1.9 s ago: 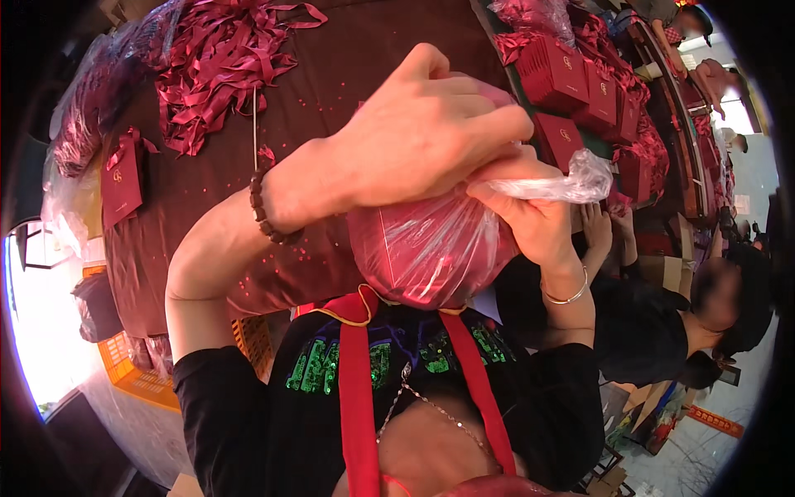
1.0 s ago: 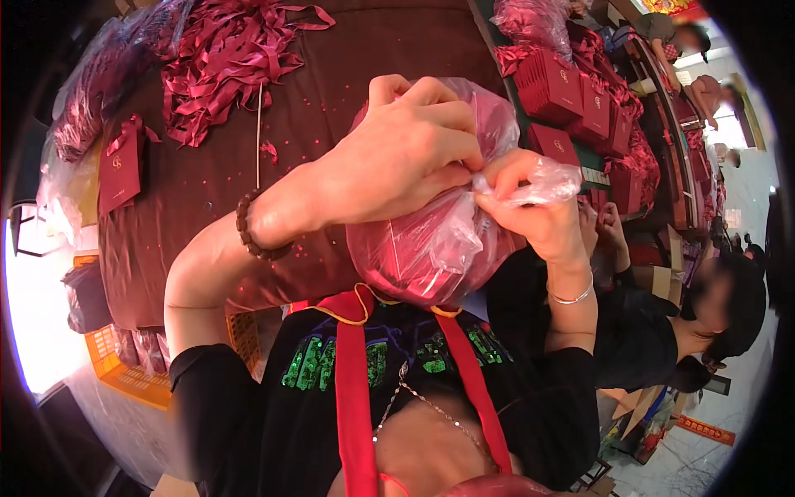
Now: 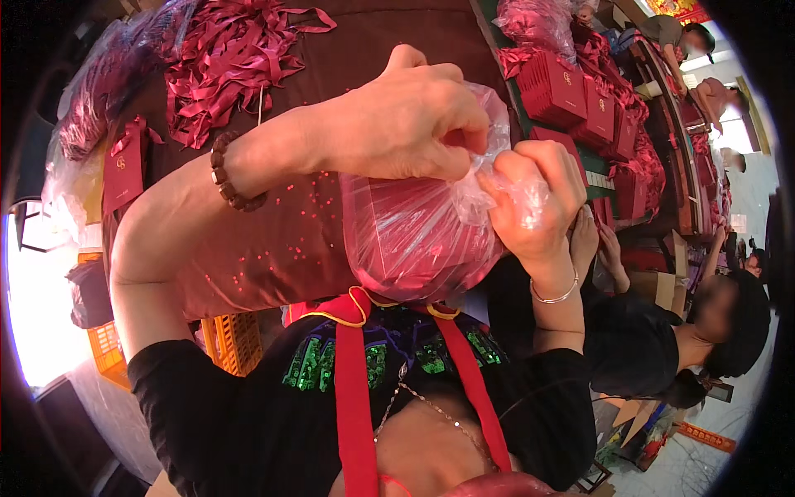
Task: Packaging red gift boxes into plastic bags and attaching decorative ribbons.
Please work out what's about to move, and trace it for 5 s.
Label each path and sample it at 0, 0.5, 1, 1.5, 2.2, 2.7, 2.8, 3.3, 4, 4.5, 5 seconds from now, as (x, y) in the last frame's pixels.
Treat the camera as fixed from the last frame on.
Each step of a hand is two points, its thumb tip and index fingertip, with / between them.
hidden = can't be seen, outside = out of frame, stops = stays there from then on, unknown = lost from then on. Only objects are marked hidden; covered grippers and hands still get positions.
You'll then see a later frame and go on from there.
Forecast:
clear plastic bag of red gift bags: (426, 196) (430, 195) (432, 168) (372, 161) (378, 159) (379, 154) (383, 152) (378, 152) (386, 154) stops
left hand: (449, 163)/(460, 151) (425, 112)/(439, 94) (342, 96)/(377, 113) (294, 124)/(288, 117) (330, 65)/(339, 72) (333, 37)/(357, 54) (341, 44)/(363, 57) (302, 55)/(317, 60) (320, 110)/(335, 116) (352, 123)/(327, 95) (309, 93)/(325, 90)
right hand: (484, 171)/(497, 168) (516, 235)/(527, 192) (447, 235)/(464, 185) (475, 130)/(472, 117) (438, 98)/(442, 81) (476, 84)/(448, 75) (471, 87)/(443, 78) (491, 104)/(468, 93) (445, 143)/(432, 133) (440, 92)/(447, 77) (485, 129)/(478, 111)

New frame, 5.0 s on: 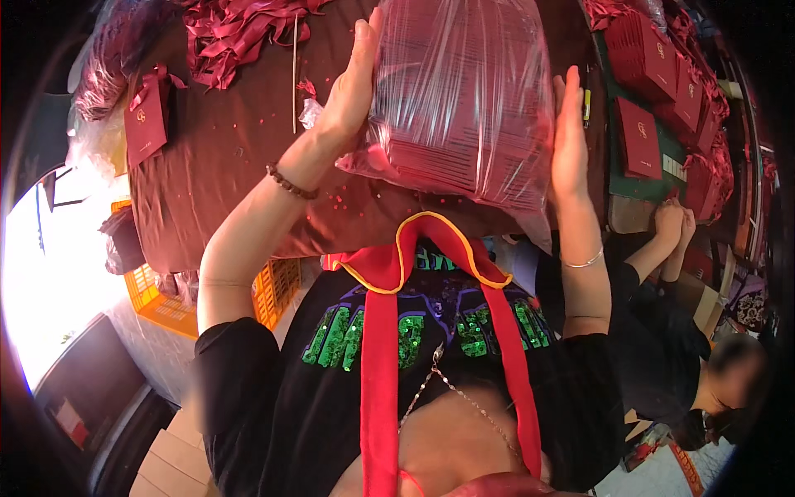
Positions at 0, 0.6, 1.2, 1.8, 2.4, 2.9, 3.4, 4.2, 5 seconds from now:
clear plastic bag of red gift bags: (457, 99) (458, 105) (458, 101) (462, 94) (465, 90) (436, 90) (414, 82) (422, 46) (426, 26)
left hand: (356, 21)/(379, 17) (352, 32)/(367, 26) (418, 134)/(361, 63) (405, 129)/(372, 63) (371, 89)/(355, 48) (362, 81)/(387, 80) (354, 35)/(361, 28) outside (503, 82)/outside
right hand: (579, 94)/(569, 67) (581, 104)/(569, 74) (561, 110)/(571, 83) (541, 145)/(552, 90) (530, 173)/(573, 106) (526, 80)/(488, 70) (508, 72)/(480, 63) outside outside

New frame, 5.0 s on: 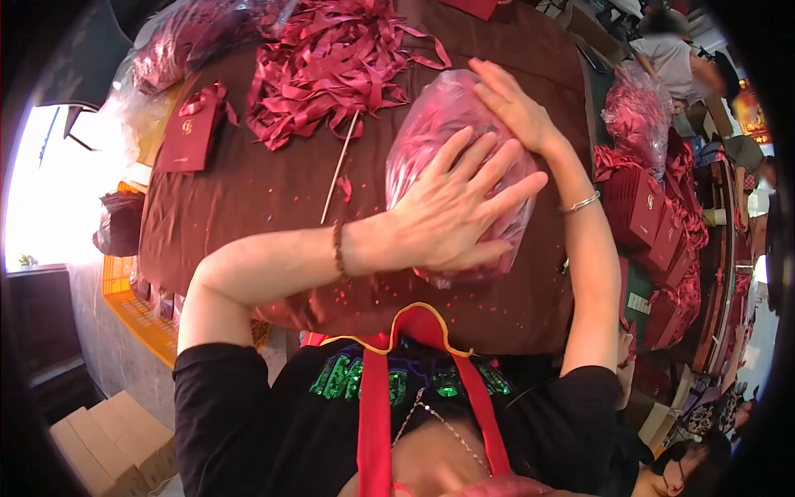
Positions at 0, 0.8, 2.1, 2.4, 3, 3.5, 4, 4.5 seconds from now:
clear plastic bag of red gift bags: (460, 176) (466, 187) (484, 237) (485, 234) (484, 240) (459, 269) (461, 263) (452, 274)
left hand: (505, 246)/(539, 171) (399, 76)/(418, 71) (424, 115)/(432, 130) (477, 118)/(489, 142) (503, 163)/(472, 123) (435, 155)/(443, 154) (416, 137)/(442, 171) (424, 205)/(422, 174)
right hand: (486, 93)/(472, 65) (488, 141)/(500, 92) (566, 180)/(575, 170) (574, 172)/(547, 155) (563, 174)/(557, 158) (527, 199)/(511, 196) (534, 203)/(511, 195) (515, 212)/(493, 209)

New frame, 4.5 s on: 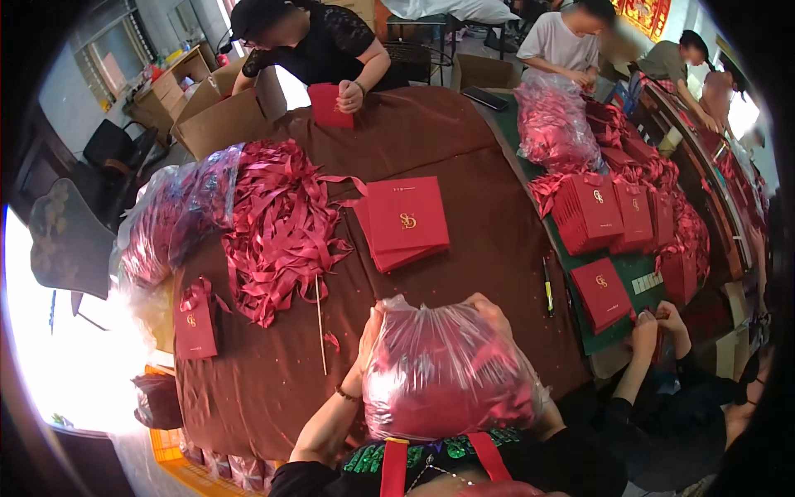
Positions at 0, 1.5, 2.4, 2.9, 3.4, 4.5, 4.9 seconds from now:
clear plastic bag of red gift bags: (447, 370) (450, 368) (411, 346) (405, 365) (415, 352) (406, 358) (404, 358)
thin wooden stick: (320, 326) (320, 326) (320, 326) (320, 326) (308, 314) (333, 360) (325, 320)
left hand: (400, 327)/(390, 302) (343, 369)/(364, 340) (402, 365)/(376, 299) (353, 339)/(338, 302) (308, 323)/(304, 319) (304, 343)/(313, 334) (303, 305)/(303, 298)
right hand: (477, 295)/(458, 302) (543, 328)/(516, 316) (489, 344)/(467, 323) (483, 373)/(469, 320) (412, 303)/(392, 285) (424, 271)/(430, 218) (412, 284)/(417, 231)

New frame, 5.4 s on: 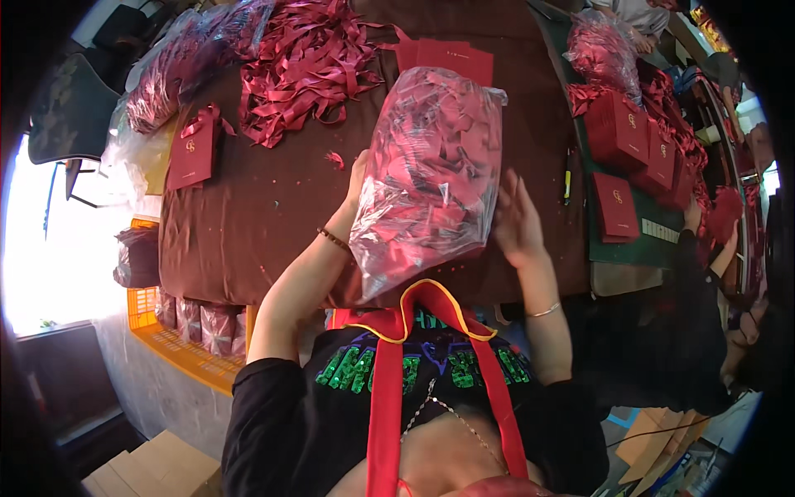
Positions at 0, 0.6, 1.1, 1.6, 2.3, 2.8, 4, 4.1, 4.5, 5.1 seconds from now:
clear plastic bag of red gift bags: (430, 178) (477, 201) (464, 214) (459, 216) (463, 216) (458, 213) (402, 176) (409, 176) (413, 168) (419, 175)
thin wooden stick: (376, 105) (392, 143) (316, 181) (307, 180) (343, 228) (283, 190) (293, 162) stops
left hand: (382, 153)/(394, 153) (383, 149)/(397, 154) (323, 182)/(324, 174) (323, 178)/(325, 174) (365, 230)/(365, 226) (287, 185)/(287, 181) (442, 121)/(459, 89) (446, 125)/(456, 89) (414, 214)/(421, 150) (355, 138)/(375, 126)
right hand: (520, 173)/(498, 163) (511, 246)/(485, 237) (579, 268)/(562, 267) (532, 187)/(533, 160) (540, 189)/(538, 168) (552, 181)/(542, 160) (494, 168)/(501, 153) (512, 160)/(522, 140) (462, 158)/(477, 105) (525, 178)/(500, 158)

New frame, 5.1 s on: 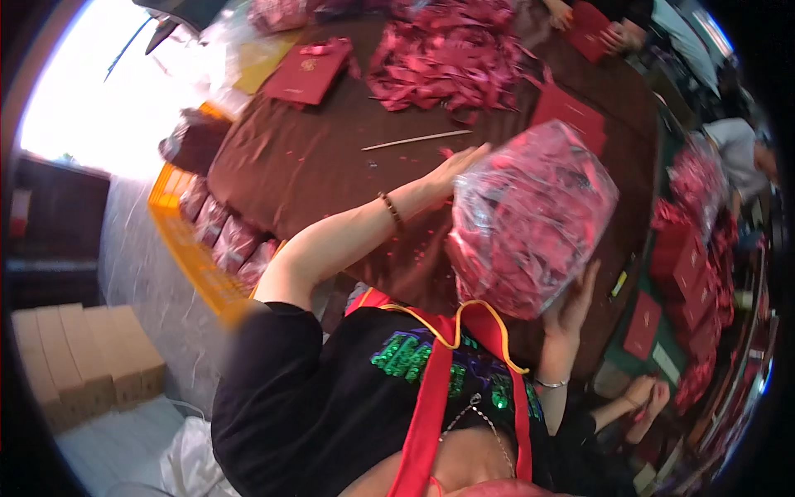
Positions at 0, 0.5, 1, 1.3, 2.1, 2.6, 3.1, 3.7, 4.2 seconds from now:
clear plastic bag of red gift bags: (528, 217) (553, 250) (450, 153) (345, 136) (287, 188) (305, 195) (301, 188) (310, 145) (298, 152)
left hand: (488, 154)/(505, 152) (507, 203)/(504, 188) (318, 130)/(344, 92) (242, 151)/(271, 104) (222, 178)/(259, 156) (261, 195)/(271, 183) (227, 170)/(243, 154) (252, 145)/(267, 128) (251, 138)/(256, 128)

